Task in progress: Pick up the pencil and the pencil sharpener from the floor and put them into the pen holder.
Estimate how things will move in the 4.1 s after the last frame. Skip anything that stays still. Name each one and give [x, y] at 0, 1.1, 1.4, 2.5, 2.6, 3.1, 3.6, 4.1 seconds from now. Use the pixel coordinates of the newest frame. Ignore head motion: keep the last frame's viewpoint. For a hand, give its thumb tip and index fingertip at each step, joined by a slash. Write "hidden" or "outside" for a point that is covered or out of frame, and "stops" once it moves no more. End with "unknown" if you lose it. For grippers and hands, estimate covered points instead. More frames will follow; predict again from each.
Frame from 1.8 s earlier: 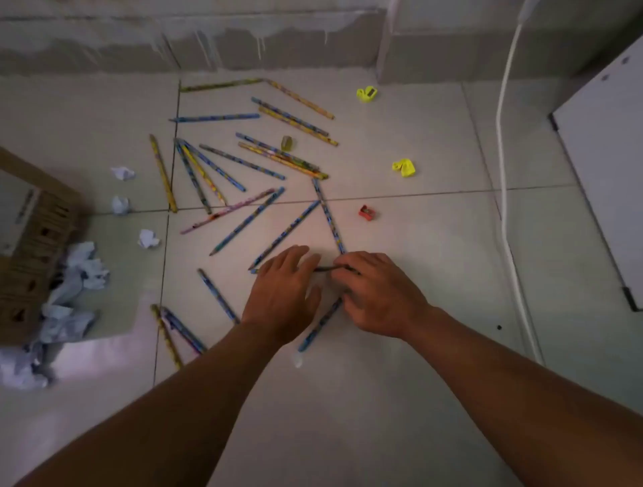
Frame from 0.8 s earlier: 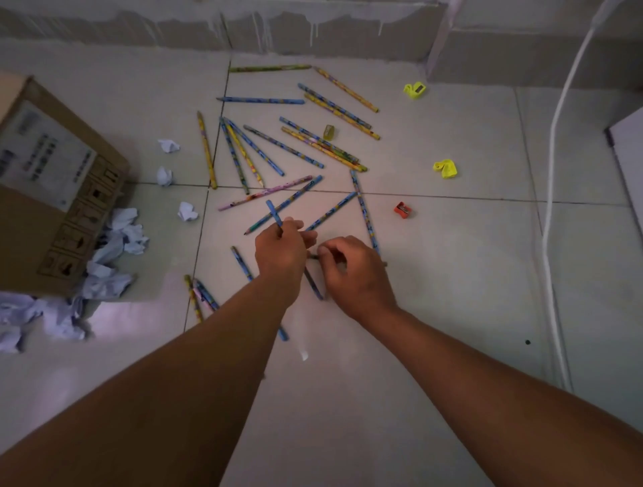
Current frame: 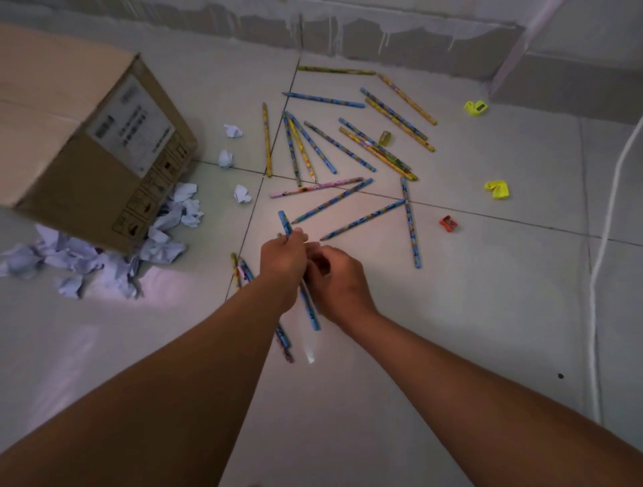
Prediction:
bunch of colorful pencils: [298, 271] [214, 293] [204, 297] [189, 312] [187, 313] [183, 320] stops
blue patterned pencil: [264, 301] [244, 309] [239, 311] [203, 309] [197, 311] hidden hidden hidden
pink patterned pencil: [269, 316] [269, 316] [269, 316] [269, 316] [269, 316] [248, 297] [245, 295] [207, 317]
left hand: [297, 229]/[310, 237] [228, 239]/[234, 262] [199, 254]/[218, 266] [178, 257]/[198, 282] [174, 261]/[191, 287] [187, 270]/[192, 291] [209, 264]/[206, 295] [187, 268]/[198, 291]
right hand: [306, 260]/[299, 256] [235, 281]/[234, 285] [247, 280]/[247, 285] [229, 287]/[220, 288] [236, 294]/[239, 291] [248, 297]/[252, 295] [255, 297]/[256, 288] [223, 289]/[220, 290]

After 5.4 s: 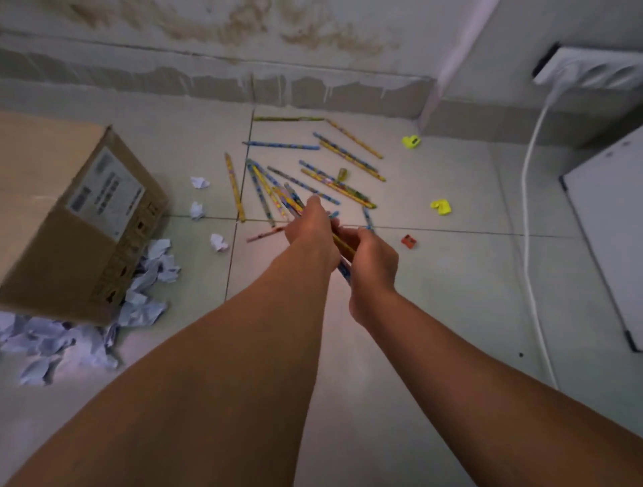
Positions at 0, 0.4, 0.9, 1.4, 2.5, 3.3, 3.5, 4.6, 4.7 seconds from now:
bunch of colorful pencils: [318, 231] [347, 210] [336, 243] [330, 246] [283, 255] [261, 253] [264, 256] [258, 239] [256, 242]
blue patterned pencil: [370, 225] [373, 231] [376, 238] [338, 237] hidden hidden hidden hidden hidden
blue patterned pencil: [339, 247] [339, 247] [339, 247] [339, 247] [294, 232] hidden hidden hidden hidden
blue patterned pencil: [307, 235] [307, 235] [307, 235] [307, 235] [307, 235] [291, 229] [287, 233] hidden hidden
left hand: [319, 197]/[329, 216] [354, 179]/[352, 197] [359, 208]/[347, 232] [370, 201]/[340, 229] [317, 198]/[284, 232] [252, 214]/[258, 235] [265, 211]/[262, 239] [244, 189]/[253, 222] [250, 189]/[249, 229]
right hand: [350, 234]/[335, 233] [387, 218]/[379, 236] [386, 252]/[389, 255] [356, 254]/[354, 256] [309, 238]/[307, 240] [300, 232]/[296, 227] [301, 233]/[301, 231] [281, 212]/[276, 208] [286, 216]/[281, 212]

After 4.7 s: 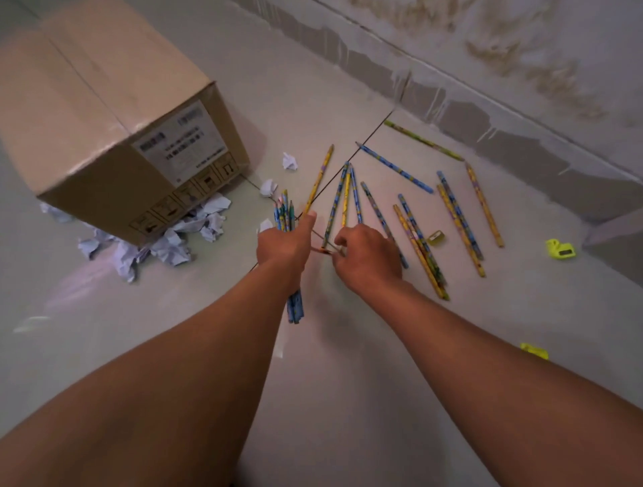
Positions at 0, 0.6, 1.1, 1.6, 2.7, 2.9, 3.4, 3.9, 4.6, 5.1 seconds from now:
bunch of colorful pencils: [289, 257] [281, 246] [254, 230] [250, 235] [277, 233] [279, 235] [292, 227] [294, 233] [302, 233] [305, 238]
pink patterned pencil: [318, 250] [292, 220] hidden hidden hidden hidden hidden hidden hidden hidden
yellow patterned pencil: [320, 178] [320, 178] [320, 186] [312, 190] [291, 241] hidden hidden hidden hidden hidden
blue-green patterned pencil: [336, 207] [336, 207] [336, 207] [336, 207] [336, 207] [326, 203] [304, 202] hidden hidden hidden
yellow patterned pencil: [346, 209] [346, 209] [346, 209] [346, 209] [346, 209] [346, 209] [346, 209] [346, 209] [320, 215] hidden
blue patterned pencil: [358, 204] [358, 204] [358, 204] [358, 204] [358, 204] [358, 204] [358, 204] [358, 204] [358, 204] [343, 215]
left hand: [313, 205]/[295, 238] [306, 197]/[293, 225] [267, 189]/[262, 212] [278, 188]/[269, 218] [293, 193]/[293, 212] [305, 192]/[293, 218] [326, 189]/[302, 211] [320, 188]/[306, 219] [334, 194]/[316, 214] [328, 205]/[317, 223]
right hand: [336, 249]/[335, 240] [297, 228]/[297, 232] [310, 198]/[314, 207] [316, 212]/[319, 211] [322, 221]/[336, 222] [332, 226]/[338, 228] [312, 240]/[314, 242] [344, 236]/[356, 235] [332, 242]/[332, 246] [368, 245]/[365, 242]

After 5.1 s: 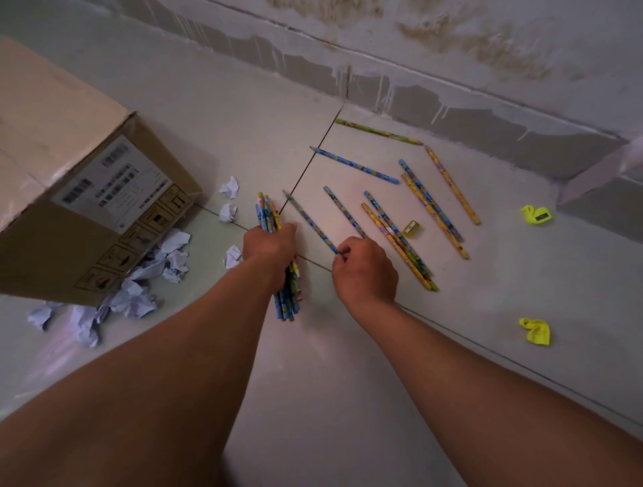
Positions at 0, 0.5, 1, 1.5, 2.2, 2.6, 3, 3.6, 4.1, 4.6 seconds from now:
bunch of colorful pencils: [277, 257] [291, 245] [330, 234] [362, 225] [460, 272] [452, 310] [472, 306] [482, 291] [486, 260] [480, 213]
blue patterned pencil: [313, 225] [308, 207] hidden hidden hidden hidden hidden hidden hidden hidden
red pencil sharpener: hidden hidden hidden hidden [468, 360] [467, 364] [549, 375] [563, 340] [574, 313] outside
yellow pencil sharpener: [535, 331] [535, 331] [535, 331] [535, 331] [535, 331] [535, 331] [535, 331] [539, 333] [561, 294] hidden
left hand: [294, 218]/[288, 239] [335, 197]/[304, 226] [346, 197]/[345, 217] [396, 202]/[379, 220] [492, 272]/[467, 278] [505, 314]/[468, 316] [531, 308]/[490, 312] [537, 288]/[499, 295] [540, 254]/[506, 263] [530, 204]/[498, 216]
right hand: [344, 252]/[342, 249] [333, 252]/[328, 250] [363, 244]/[360, 252] [404, 228]/[407, 225] [526, 312]/[508, 299] [453, 356]/[470, 358] [552, 359]/[540, 364] [530, 319]/[564, 328] [581, 295]/[559, 285] [536, 215]/[562, 211]

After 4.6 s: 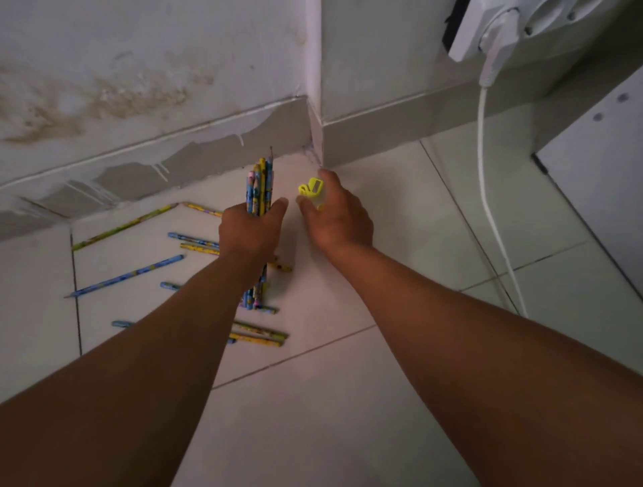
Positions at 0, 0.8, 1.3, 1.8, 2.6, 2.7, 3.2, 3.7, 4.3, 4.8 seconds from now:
bunch of colorful pencils: [257, 231] [328, 213] hidden hidden hidden hidden hidden hidden hidden hidden
red pencil sharpener: [406, 238] [507, 172] hidden hidden hidden hidden hidden hidden hidden hidden
yellow pencil sharpener: [311, 188] [429, 179] hidden hidden hidden hidden hidden hidden hidden hidden
left hand: [286, 193]/[272, 222] [393, 117]/[367, 178] unknown
right hand: [300, 195]/[318, 174] [439, 137]/[450, 168] unknown

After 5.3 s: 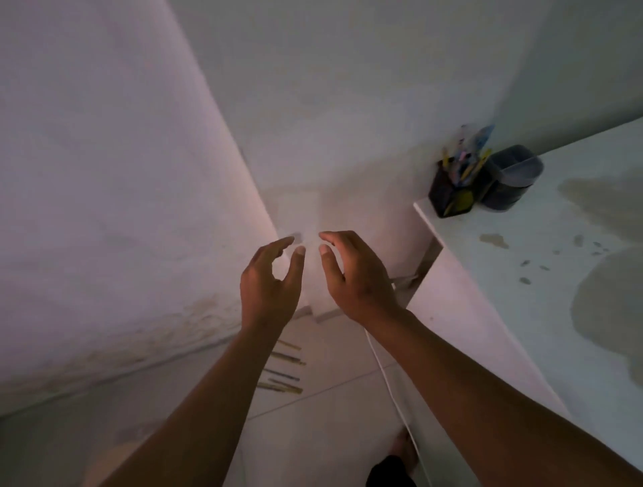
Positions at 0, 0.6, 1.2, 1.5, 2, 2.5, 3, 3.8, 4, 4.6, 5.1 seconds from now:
blue patterned pencil: hidden hidden [251, 397] [251, 397] [254, 399] [241, 400] [247, 411] [253, 401] stops
yellow patterned pencil: hidden hidden hidden [271, 397] [271, 397] [271, 397] [275, 398] [255, 397] stops
green patterned pencil: hidden hidden hidden hidden [281, 389] [281, 389] [281, 389] [281, 388] [282, 390] [258, 392] [255, 394]
left hand: [301, 249]/[294, 236] [162, 401]/[156, 377] [239, 397]/[238, 389] [247, 398]/[245, 392] [255, 394]/[253, 389] [246, 388]/[253, 388] [258, 388]/[259, 395] [251, 380]/[258, 389] [252, 382]/[259, 388] [253, 376]/[260, 386] [261, 373]/[264, 383]
right hand: [323, 247]/[322, 234] [190, 400]/[199, 374] [251, 400]/[251, 390] [261, 396]/[261, 392] [267, 397]/[267, 396] [257, 399]/[257, 398] [284, 398]/[283, 398] [282, 390]/[282, 385] [286, 392]/[286, 391] [272, 386]/[270, 383] [276, 385]/[275, 383]

